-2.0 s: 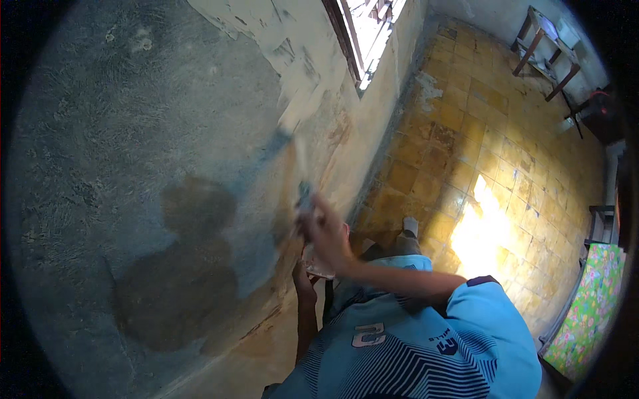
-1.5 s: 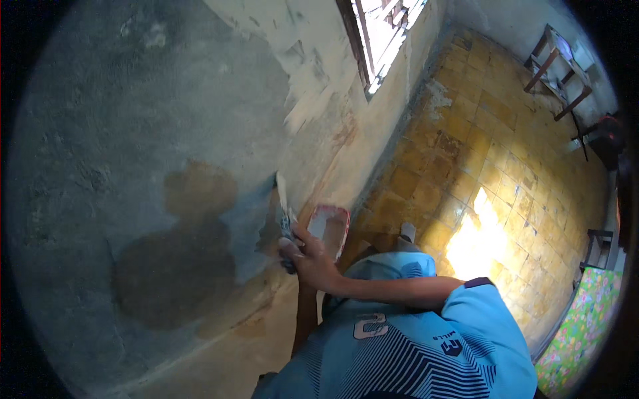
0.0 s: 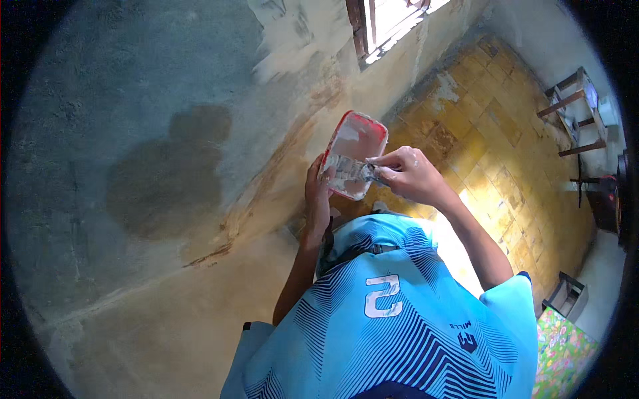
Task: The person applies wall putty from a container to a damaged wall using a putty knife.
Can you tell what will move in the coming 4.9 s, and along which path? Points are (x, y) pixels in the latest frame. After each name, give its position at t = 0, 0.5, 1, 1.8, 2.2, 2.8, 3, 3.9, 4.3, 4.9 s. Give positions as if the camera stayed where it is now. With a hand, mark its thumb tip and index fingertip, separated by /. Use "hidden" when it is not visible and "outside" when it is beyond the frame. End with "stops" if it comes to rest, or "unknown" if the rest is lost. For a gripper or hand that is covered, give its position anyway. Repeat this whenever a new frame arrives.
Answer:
putty knife with green and black handle: (365, 171) (376, 105) (311, 91) (330, 92) (279, 136) (277, 122) (290, 167) (372, 134) (372, 137) (373, 141)
red rectangular putty container: (354, 152) (291, 177) (272, 191) (269, 191) (261, 202) (263, 203) (275, 191) (330, 145) (351, 163) (345, 154)
left hand: (329, 170)/(323, 156) (268, 191)/(277, 182) (251, 204)/(259, 193) (247, 204)/(255, 194) (244, 215)/(254, 206) (247, 214)/(256, 204) (253, 202)/(261, 195) (309, 152)/(300, 145) (346, 155)/(322, 146) (345, 154)/(318, 154)
right hand: (384, 171)/(374, 162) (380, 119)/(377, 109) (298, 115)/(308, 97) (317, 119)/(329, 104) (270, 167)/(279, 150) (267, 146)/(277, 134) (294, 195)/(294, 176) (396, 144)/(382, 133) (352, 163)/(353, 153) (370, 135)/(379, 140)

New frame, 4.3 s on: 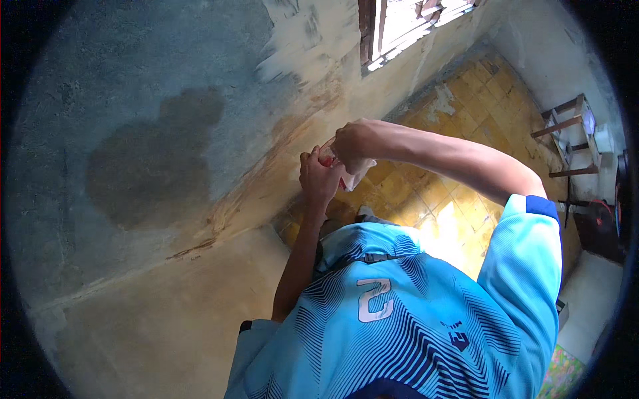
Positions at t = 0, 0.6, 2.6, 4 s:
putty knife with green and black handle: (369, 147) (368, 150) (314, 100) (285, 142)
red rectangular putty container: (344, 170) (339, 160) (265, 192) (256, 202)
left hand: (340, 161)/(317, 150) (339, 160)/(312, 157) (243, 200)/(251, 197) (234, 212)/(244, 205)
right hand: (346, 170)/(347, 160) (366, 144)/(375, 149) (308, 114)/(314, 110) (279, 164)/(284, 156)

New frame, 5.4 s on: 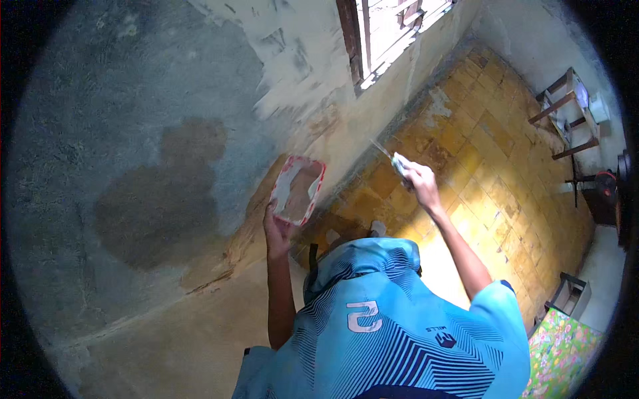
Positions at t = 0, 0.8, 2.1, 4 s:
putty knife with green and black handle: (395, 162) (274, 188) (317, 203) (333, 121)
red rectangular putty container: (298, 190) (253, 245) (318, 211) hidden
left hand: (273, 203)/(282, 194) (238, 260)/(242, 245) (310, 203)/(290, 198) unknown
right hand: (406, 174)/(397, 159) (281, 210)/(282, 208) (307, 206)/(317, 192) (322, 138)/(326, 133)

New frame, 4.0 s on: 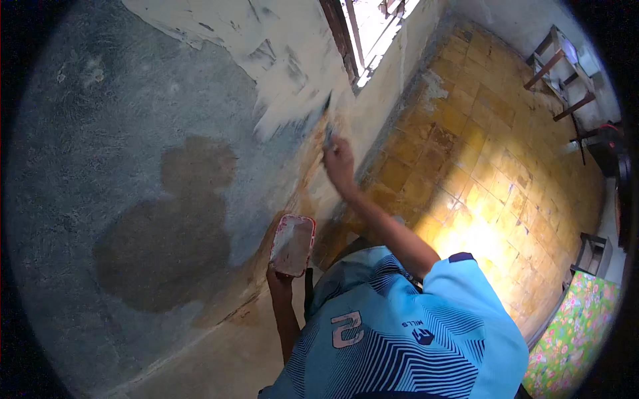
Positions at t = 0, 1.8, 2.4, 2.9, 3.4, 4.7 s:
putty knife with green and black handle: (329, 130) (289, 195) (298, 166) (321, 116) (328, 126) (317, 132)
right hand: (322, 150)/(325, 143) (295, 211)/(297, 202) (296, 182)/(300, 175) (313, 133)/(316, 127) (322, 148)/(323, 145) (310, 147)/(311, 144)

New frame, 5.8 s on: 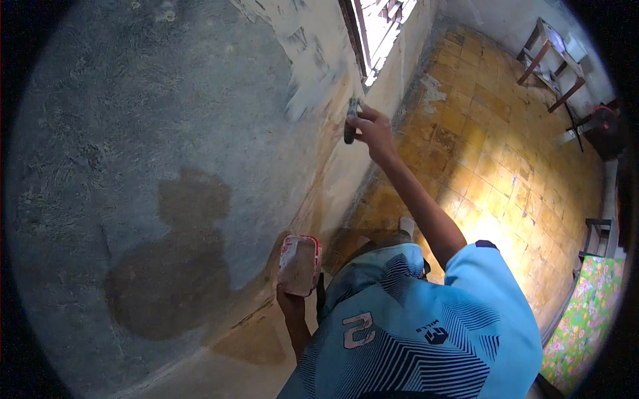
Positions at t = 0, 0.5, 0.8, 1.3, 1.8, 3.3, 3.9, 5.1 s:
putty knife with green and black handle: (352, 108) (347, 128) (343, 102) (353, 92) (328, 217) (380, 116) (351, 90) (325, 139)
red rectangular putty container: (300, 265) (298, 264) (300, 261) (299, 258) (306, 254) (343, 225) (316, 247) (315, 247)
left hand: (281, 284)/(286, 272) (282, 282)/(288, 269) (280, 280)/(286, 266) (277, 277)/(282, 262) (285, 268)/(292, 254) (323, 242)/(328, 232) (299, 260)/(304, 248) (296, 263)/(301, 249)
right hand: (347, 123)/(346, 121) (340, 149)/(339, 146) (341, 118)/(338, 119) (347, 105)/(347, 102) (345, 230)/(336, 222) (379, 125)/(379, 111) (349, 102)/(350, 90) (327, 151)/(331, 141)

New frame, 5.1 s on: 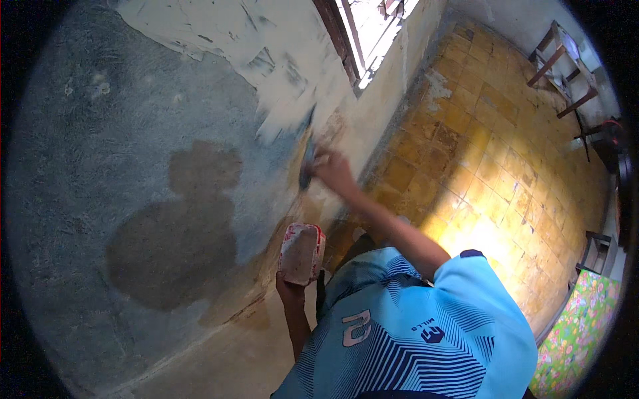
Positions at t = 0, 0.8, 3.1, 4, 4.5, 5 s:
putty knife with green and black handle: (310, 150) (302, 161) (276, 171) (285, 118) (299, 86) (291, 107)
red rectangular putty container: (301, 253) (299, 255) (299, 246) (307, 242) (304, 239) (307, 234)
left hand: (281, 270)/(288, 255) (281, 270)/(286, 256) (276, 260)/(284, 250) (282, 254)/(291, 241) (281, 250)/(291, 240) (282, 246)/(290, 239)
right hand: (311, 164)/(317, 151) (299, 189)/(305, 172) (267, 203)/(276, 186) (271, 149)/(282, 137) (289, 102)/(296, 96) (283, 136)/(292, 123)

